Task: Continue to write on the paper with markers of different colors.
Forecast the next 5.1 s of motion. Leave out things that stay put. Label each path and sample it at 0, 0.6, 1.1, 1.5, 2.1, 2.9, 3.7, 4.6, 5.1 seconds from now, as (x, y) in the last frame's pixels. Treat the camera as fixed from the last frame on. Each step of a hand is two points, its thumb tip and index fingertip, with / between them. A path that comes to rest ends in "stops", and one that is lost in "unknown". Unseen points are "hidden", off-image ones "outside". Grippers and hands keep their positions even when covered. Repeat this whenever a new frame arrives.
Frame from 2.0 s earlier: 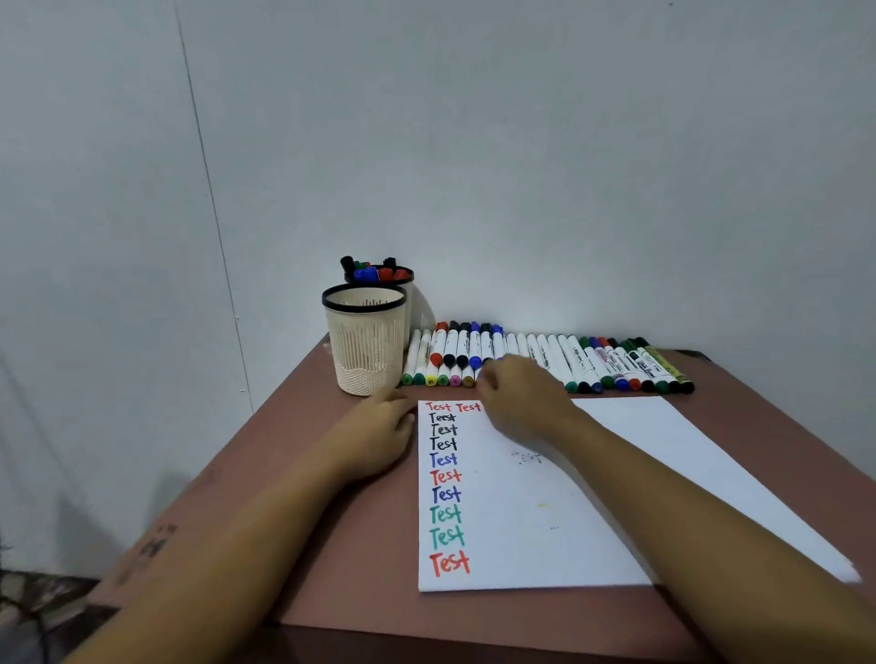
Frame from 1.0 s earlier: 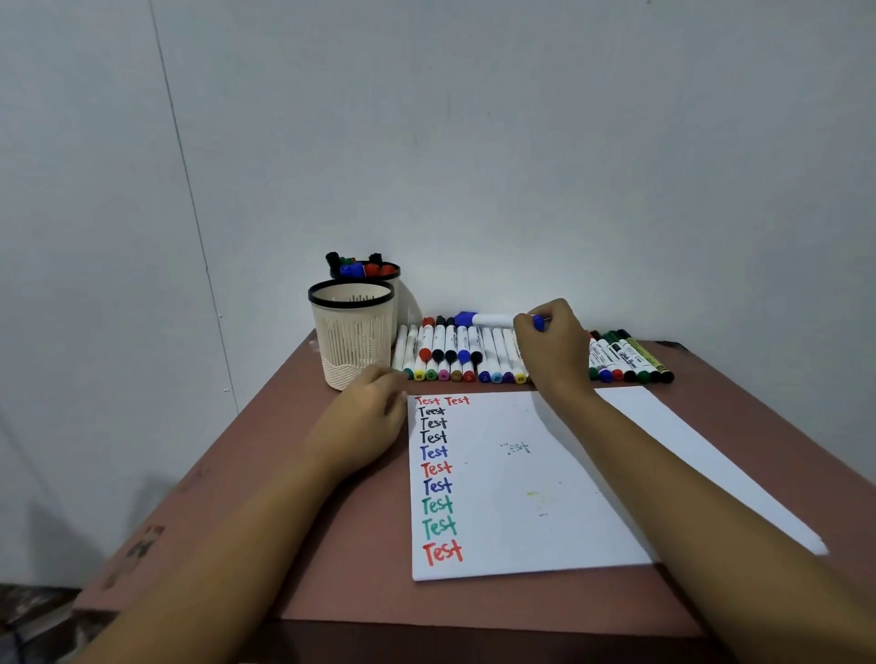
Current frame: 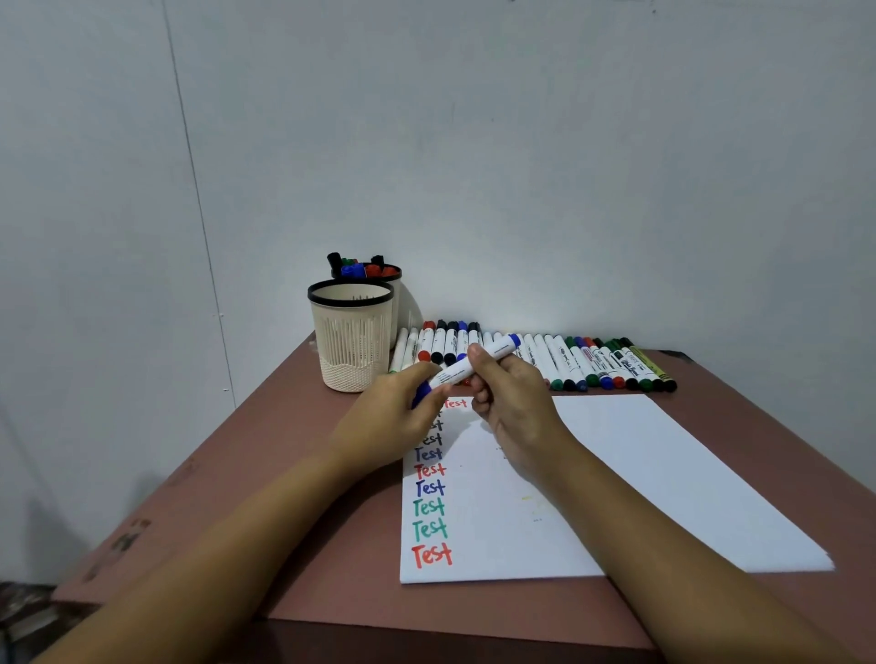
blue marker with white barrel: (468, 367) (516, 347) (497, 370) (490, 375) (497, 374) (500, 372) (504, 367) (501, 356) (476, 365)
blue marker cap: (422, 392) (407, 383) (396, 377) (397, 377) (398, 379) (396, 380) (398, 380) (414, 382) (428, 388)
left hand: (451, 382)/(452, 374) (395, 355)/(410, 360) (408, 377)/(396, 362) (408, 379)/(400, 368) (410, 380)/(401, 369) (410, 382)/(400, 372) (411, 381)/(402, 370) (426, 384)/(422, 366) (444, 395)/(444, 382)
right hand: (469, 345)/(468, 371) (509, 332)/(507, 333) (463, 383)/(464, 378) (463, 389)/(462, 387) (465, 384)/(469, 393) (466, 383)/(475, 391) (471, 376)/(482, 385) (470, 353)/(466, 359) (450, 362)/(447, 376)

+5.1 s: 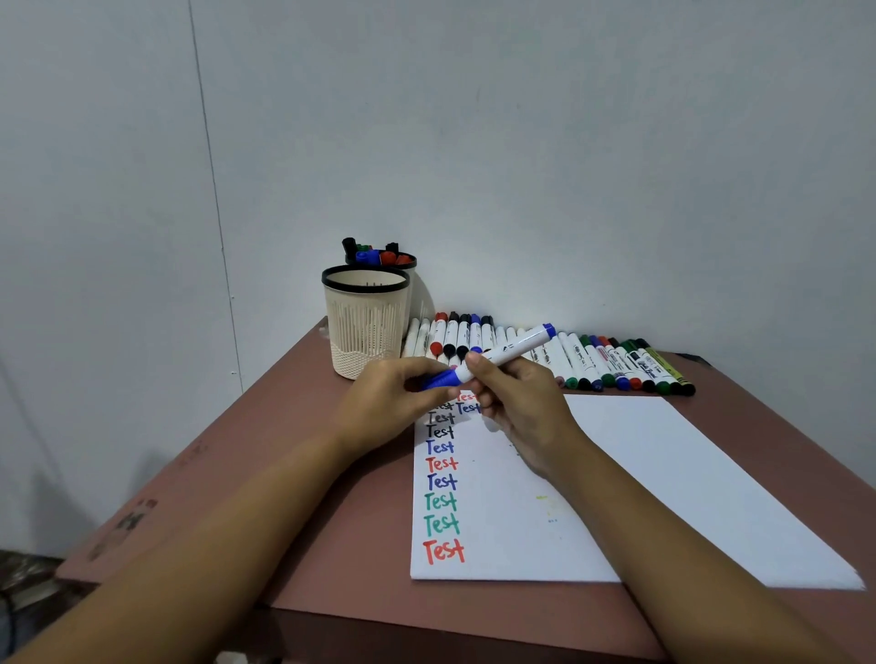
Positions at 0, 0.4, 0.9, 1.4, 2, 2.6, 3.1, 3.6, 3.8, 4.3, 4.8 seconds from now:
blue marker with white barrel: (493, 359) (498, 358) (447, 331) (393, 200) hidden hidden hidden hidden hidden hidden hidden
blue marker cap: (442, 379) (451, 382) (402, 313) (387, 165) hidden hidden hidden hidden hidden hidden hidden
black marker with white barrel: (487, 334) (487, 334) (487, 334) (487, 334) (487, 334) (487, 334) (486, 331) (500, 318) (483, 337) (486, 357) (492, 357)
black marker cap: (487, 319) (487, 319) (487, 319) (487, 319) (487, 319) (487, 319) (486, 318) (481, 309) (442, 341) (443, 360) (445, 381)
left hand: (458, 388)/(458, 374) (461, 386)/(466, 401) (427, 314)/(427, 318) (395, 172)/(383, 161) (393, 222)/(389, 227) (417, 382)/(426, 378) (420, 384)/(429, 382) (420, 378)/(429, 363) (425, 370)/(432, 343) (456, 376)/(457, 356) (474, 378)/(457, 377)
right hand: (466, 354)/(462, 369) (465, 363)/(458, 370) (532, 339)/(514, 350) (481, 395)/(481, 384) (478, 396)/(480, 380) (480, 388)/(485, 387) (491, 345)/(501, 346) (518, 315)/(525, 321) (521, 323)/(522, 334) (488, 333)/(485, 362) (484, 334)/(473, 358)

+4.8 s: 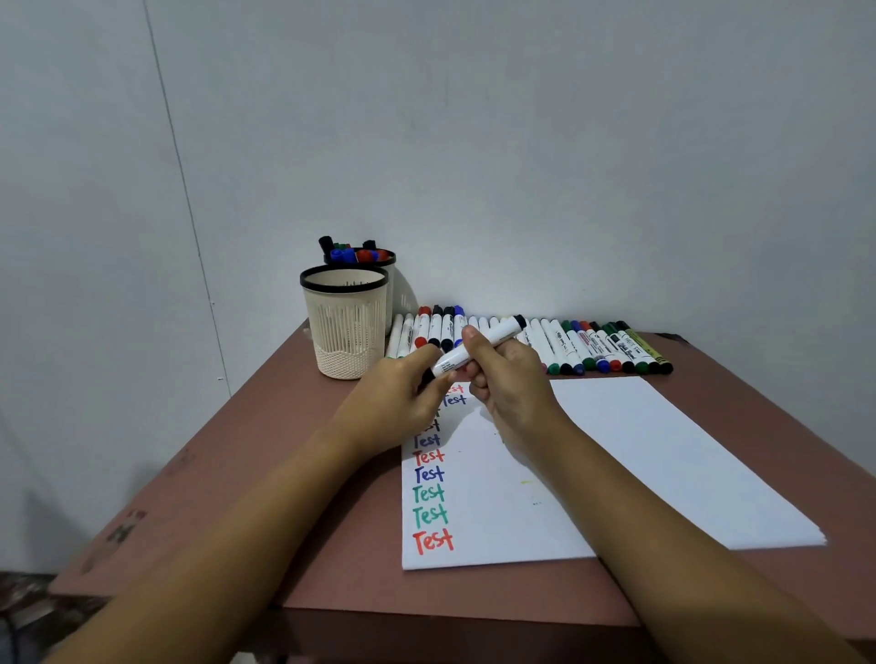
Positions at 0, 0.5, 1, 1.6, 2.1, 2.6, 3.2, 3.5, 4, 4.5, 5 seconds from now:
black marker with white barrel: (472, 349) (471, 349) (471, 349) (475, 343) (495, 356) (490, 359) (487, 360) (493, 359) (498, 356) stops
black marker cap: (428, 375) (423, 378) (419, 378) (414, 377) (395, 366) stops
left hand: (456, 370)/(440, 371) (464, 367)/(457, 375) (451, 373)/(429, 385) (461, 371)/(450, 342) (400, 361)/(408, 332) (413, 368)/(404, 354) stops
right hand: (464, 327)/(453, 352) (464, 327)/(457, 349) (458, 329)/(451, 353) (476, 316)/(465, 337) (460, 366)/(476, 358) (456, 372)/(469, 366) (454, 376)/(470, 370) (459, 370)/(475, 368) (462, 367)/(477, 365) (461, 368)/(478, 366) (468, 362)/(482, 360)

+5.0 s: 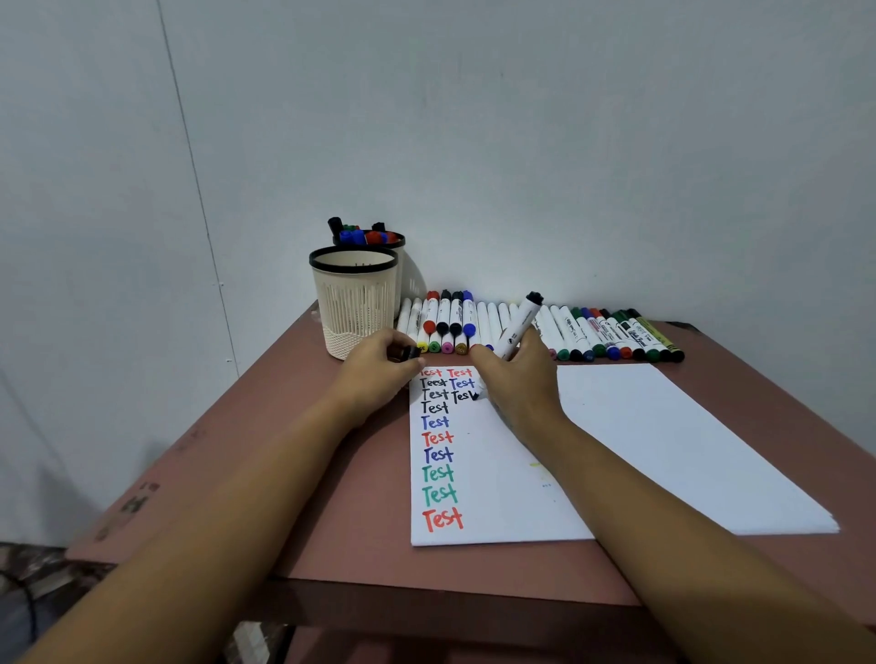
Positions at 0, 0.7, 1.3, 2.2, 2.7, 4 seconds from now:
black marker with white barrel: (512, 338) (531, 324) (493, 327) (483, 326) (447, 285) hidden
black marker cap: (407, 352) (422, 350) (441, 352) (431, 356) (407, 257) hidden
left hand: (424, 352)/(416, 340) (437, 350)/(434, 323) (455, 358)/(456, 330) (445, 340)/(459, 351) (430, 259)/(433, 263) (398, 201)/(406, 192)
right hand: (478, 345)/(492, 342) (507, 324)/(509, 320) (478, 322)/(477, 332) (467, 324)/(459, 325) (501, 325)/(486, 356) (469, 370)/(468, 365)

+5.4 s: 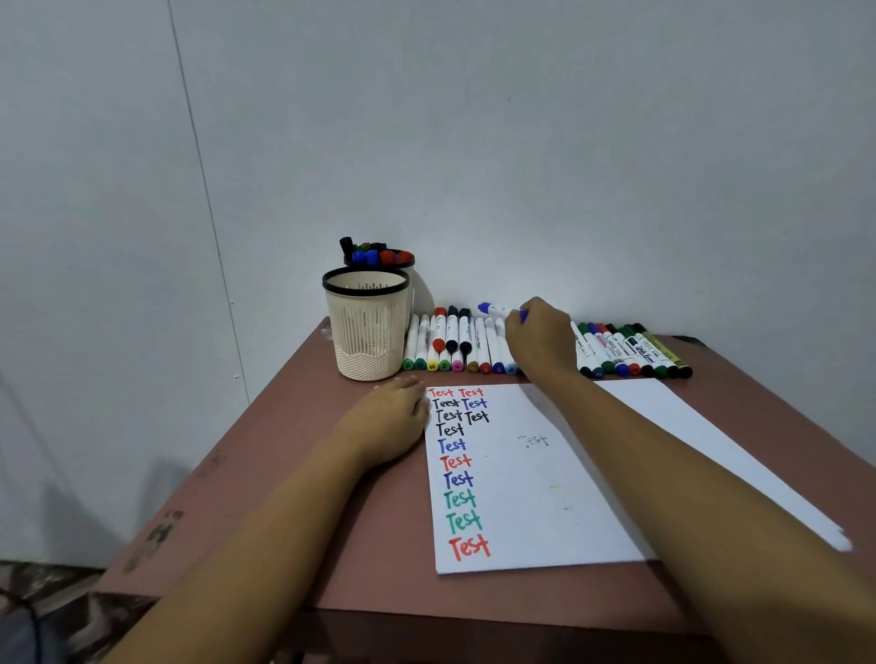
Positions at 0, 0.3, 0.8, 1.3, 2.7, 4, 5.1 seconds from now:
blue marker with white barrel: (504, 312) (515, 348) (510, 370) (507, 373) (529, 382) (530, 383) (538, 378)
blue marker cap: (485, 307) (464, 352) (457, 389) hidden (415, 371) stops
left hand: (430, 391)/(430, 380) (430, 384)/(431, 371) (470, 381)/(469, 364) (481, 383)/(461, 389) (431, 360)/(429, 365) stops
right hand: (522, 309)/(523, 322) (554, 333)/(543, 346) (516, 334)/(512, 359) (503, 337)/(497, 366) (490, 393)/(491, 399) (489, 395)/(493, 401) (494, 386)/(505, 398)

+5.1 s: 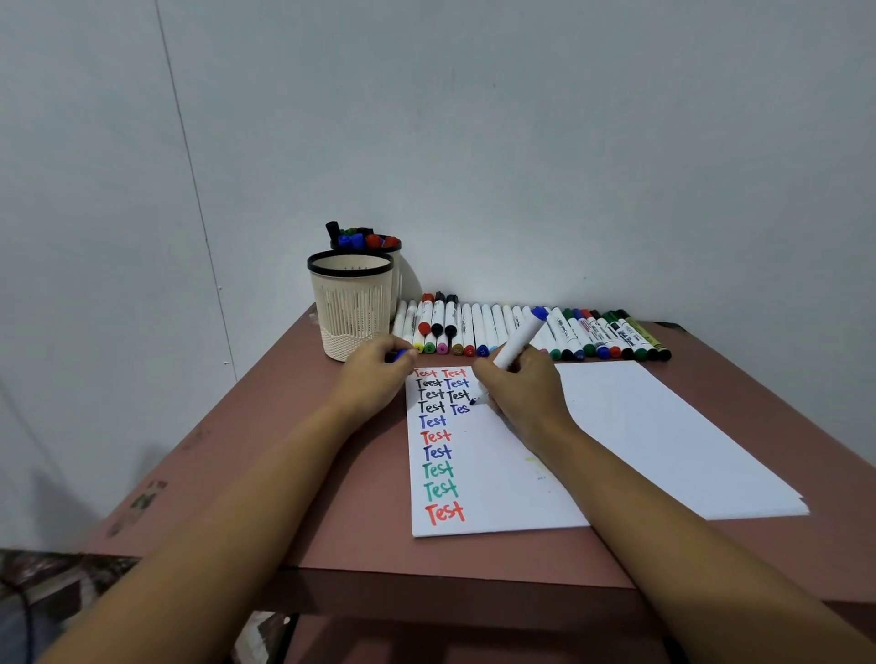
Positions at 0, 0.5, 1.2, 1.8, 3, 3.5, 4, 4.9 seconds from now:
blue marker with white barrel: (512, 350) (512, 350) (522, 335) (497, 337) (367, 204) (378, 220) hidden hidden
blue marker cap: (397, 355) (401, 353) (439, 362) (443, 352) (344, 168) (381, 198) hidden hidden
left hand: (412, 346)/(415, 349) (410, 349)/(417, 342) (448, 368)/(445, 347) (459, 349)/(463, 350) (352, 175)/(341, 155) (382, 207)/(383, 181) (377, 199)/(378, 200) (402, 376)/(408, 358)
right hand: (476, 366)/(486, 377) (479, 365)/(489, 376) (501, 323)/(490, 343) (483, 323)/(468, 342) (477, 374)/(478, 394) (472, 370)/(470, 363) (475, 373)/(471, 364) (473, 317)/(476, 331)

